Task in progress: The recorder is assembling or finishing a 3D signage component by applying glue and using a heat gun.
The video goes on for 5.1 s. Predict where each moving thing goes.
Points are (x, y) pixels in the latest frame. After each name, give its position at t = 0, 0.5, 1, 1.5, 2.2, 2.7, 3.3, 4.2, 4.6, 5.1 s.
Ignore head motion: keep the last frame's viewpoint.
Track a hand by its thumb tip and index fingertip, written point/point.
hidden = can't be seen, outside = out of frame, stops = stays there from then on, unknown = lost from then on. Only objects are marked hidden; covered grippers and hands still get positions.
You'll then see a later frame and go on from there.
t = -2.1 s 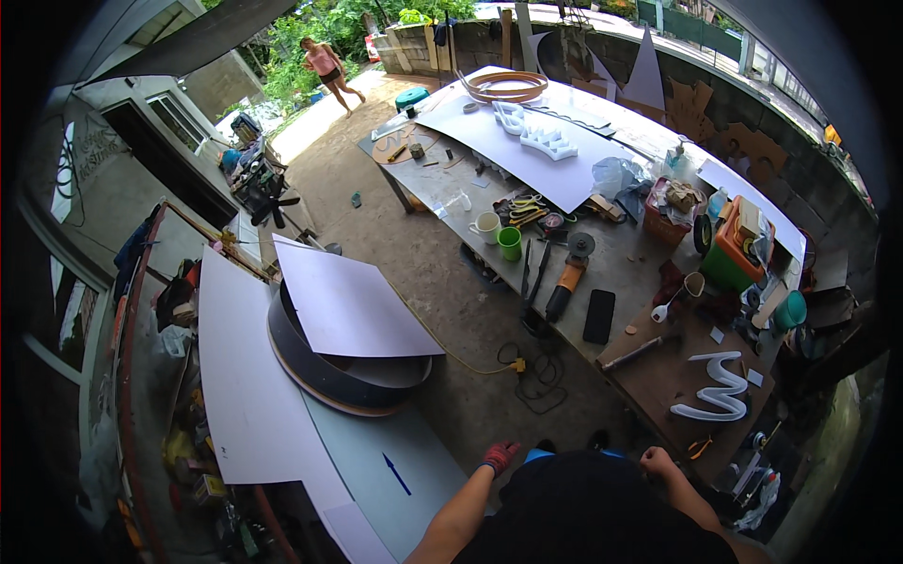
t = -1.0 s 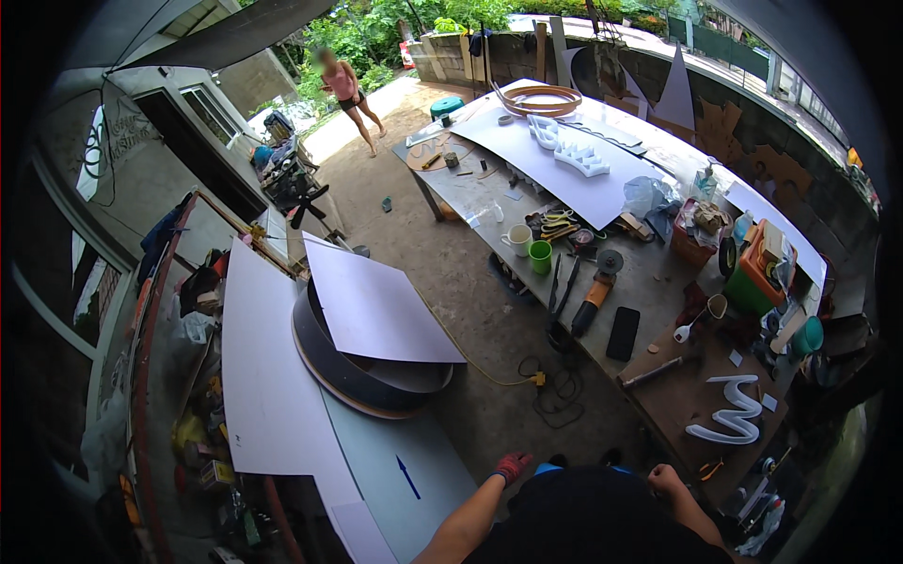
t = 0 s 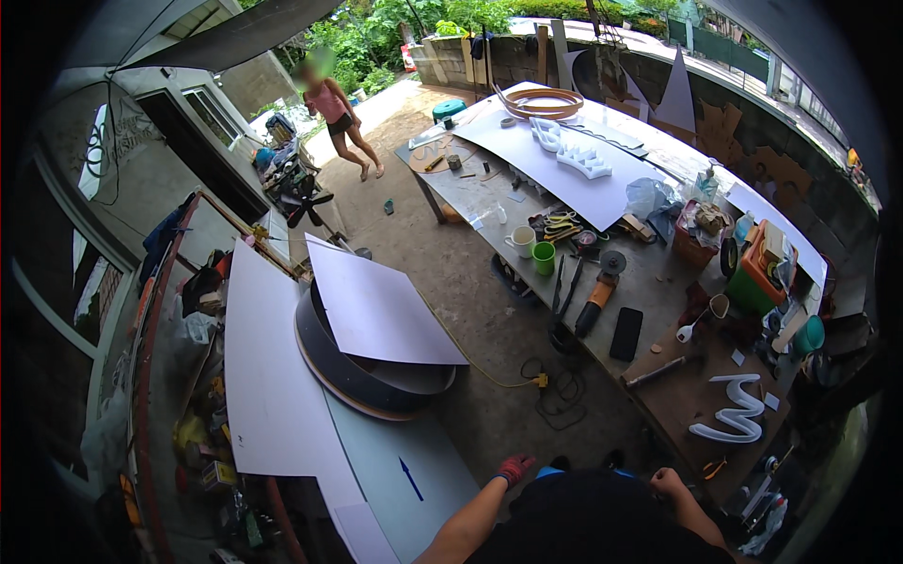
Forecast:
right hand: (653, 482)/(654, 482) (651, 478)/(649, 481) (648, 479)/(644, 482) (648, 478)/(645, 482) (649, 478)/(646, 482) (645, 479)/(645, 481) (638, 488)/(642, 485) (634, 489)/(638, 488) stops

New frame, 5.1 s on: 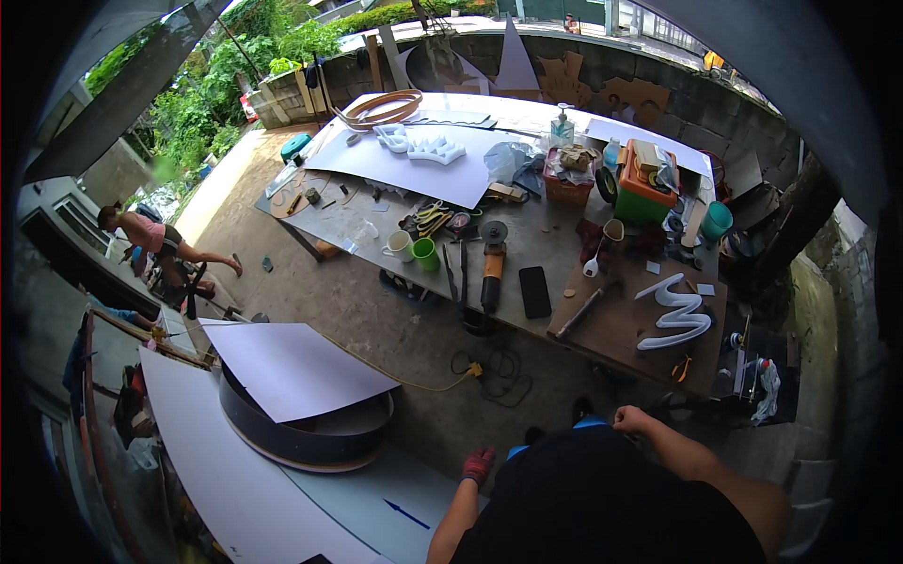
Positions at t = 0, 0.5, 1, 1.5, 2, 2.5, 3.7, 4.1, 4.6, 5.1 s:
left hand: (492, 447)/(490, 452) (489, 450)/(488, 453) (491, 449)/(490, 451) (496, 442)/(492, 445) (502, 441)/(499, 443) (518, 431)/(513, 433) (546, 418)/(536, 422) (550, 415)/(541, 419) (550, 415)/(541, 417) (534, 404)/(527, 405)
right hand: (613, 428)/(617, 424) (611, 430)/(615, 426) (613, 434)/(617, 430) (618, 434)/(622, 431) (626, 428)/(629, 425) (639, 421)/(642, 419) (647, 393)/(648, 390) (650, 388)/(650, 385) (649, 387)/(649, 383) (633, 386)/(634, 381)

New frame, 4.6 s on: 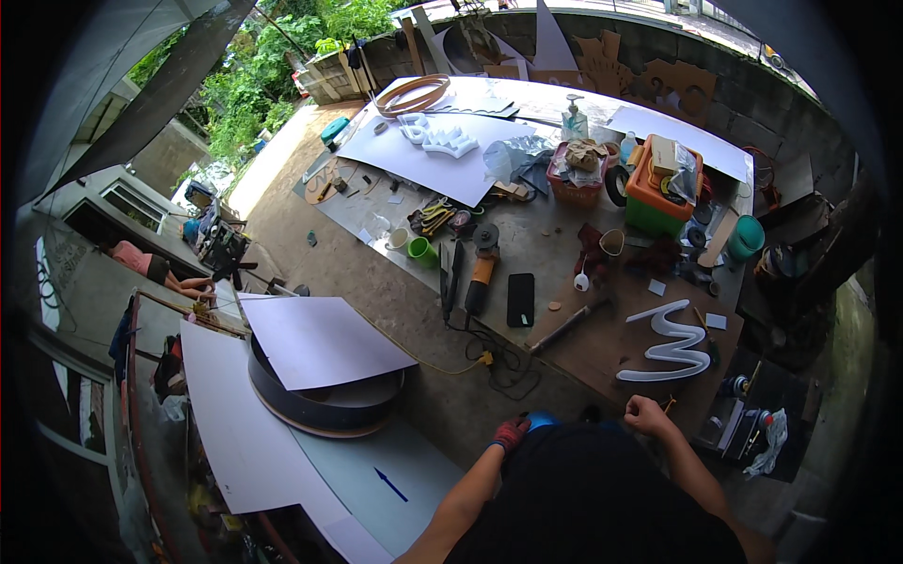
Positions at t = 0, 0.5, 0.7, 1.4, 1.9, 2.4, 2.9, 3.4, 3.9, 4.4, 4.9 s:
left hand: (530, 420)/(524, 420) (518, 406)/(515, 405) (509, 400)/(506, 399) (490, 394)/(488, 395) (485, 396)/(485, 398) (487, 393)/(486, 394) (486, 393)/(484, 395) (481, 397)/(481, 398) (477, 396)/(478, 398) (504, 382)/(504, 381) (604, 347)/(604, 330)
right hand: (627, 418)/(629, 413) (608, 414)/(612, 409) (593, 413)/(599, 408) (558, 424)/(565, 418) (553, 417)/(559, 412) (552, 418)/(559, 412) (551, 419)/(557, 413) (546, 427)/(553, 421) (547, 427)/(553, 422) (595, 405)/(599, 403) (663, 380)/(666, 380)

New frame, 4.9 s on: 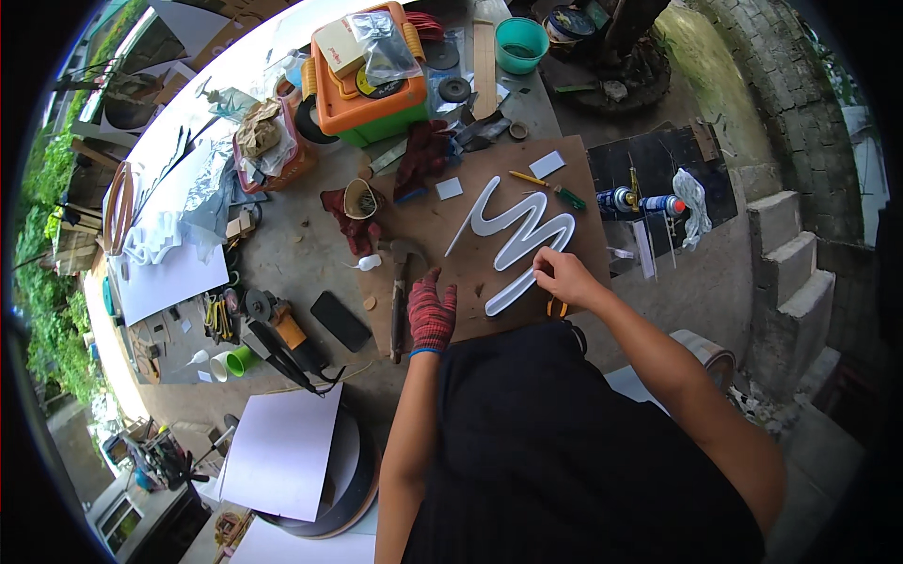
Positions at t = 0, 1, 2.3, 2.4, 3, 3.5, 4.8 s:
left hand: (450, 288)/(436, 270) (484, 230)/(469, 218) (483, 219)/(483, 203) (483, 219)/(482, 203) (482, 252)/(481, 233) (482, 244)/(482, 234) (456, 270)/(428, 238)
right hand: (536, 275)/(539, 270) (583, 243)/(592, 238) unknown

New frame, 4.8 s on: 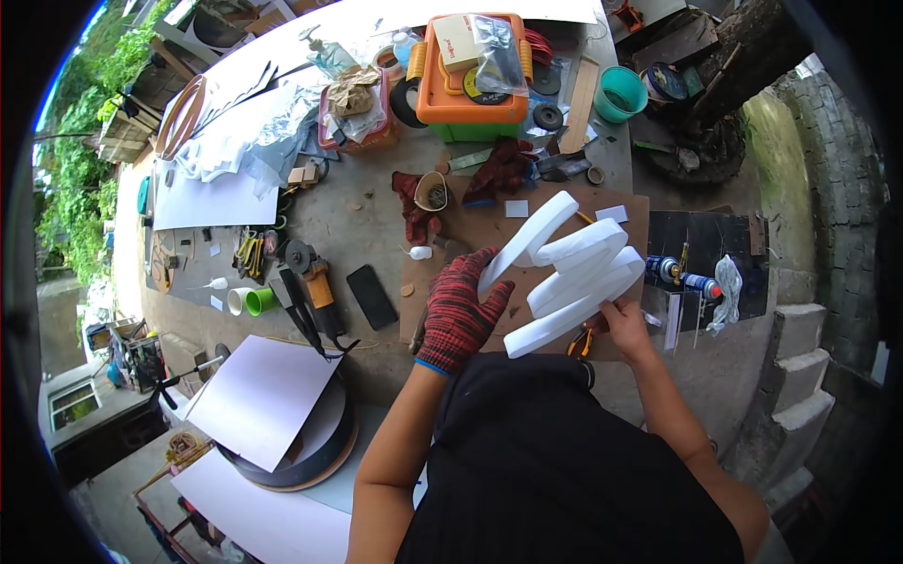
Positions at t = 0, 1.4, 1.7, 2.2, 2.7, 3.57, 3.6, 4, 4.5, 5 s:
white 3D script letter M: (571, 268) (532, 284) (534, 279) (530, 284) (524, 285) (524, 282) (525, 283) (530, 281) stops
left hand: (506, 287)/(490, 249) (439, 306)/(432, 268) (445, 307)/(433, 267) (437, 307)/(428, 268) (422, 308)/(418, 267) (430, 310)/(421, 270) (432, 310)/(422, 270) (446, 310)/(431, 270) (453, 306)/(437, 269) (443, 306)/(432, 267)
right hand: (602, 297)/(592, 307) (575, 305)/(564, 311) (575, 303)/(565, 308) (575, 305)/(564, 312) (569, 309)/(559, 319) (568, 307)/(558, 317) (569, 307)/(558, 316) (572, 304)/(562, 311) stops

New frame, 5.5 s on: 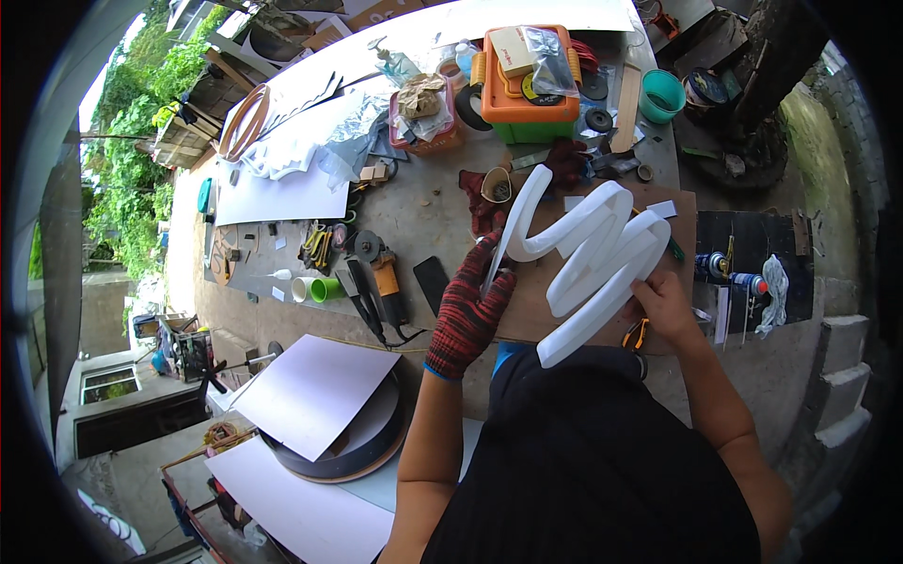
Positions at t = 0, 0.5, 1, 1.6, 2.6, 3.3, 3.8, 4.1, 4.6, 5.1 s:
white 3D script letter M: (593, 254) (590, 260) (585, 253) (586, 249) (517, 252) (393, 318) (359, 380) (354, 385) (334, 395) (297, 402)
left hand: (510, 277)/(496, 238) (499, 292)/(490, 251) (511, 295)/(502, 255) (508, 296)/(496, 258) (450, 307)/(455, 284) (354, 384)/(373, 342) (316, 401)/(345, 364) (340, 415)/(353, 380) (323, 436)/(328, 414) (295, 442)/(303, 423)
right hand: (633, 278)/(623, 287) (640, 279)/(635, 292) (640, 262)/(635, 274) (645, 250)/(645, 263) (558, 198)/(569, 189) (398, 255)/(418, 241) (338, 339)/(347, 329) (338, 346)/(342, 336) (383, 266)/(376, 260) (294, 501)/(283, 531)

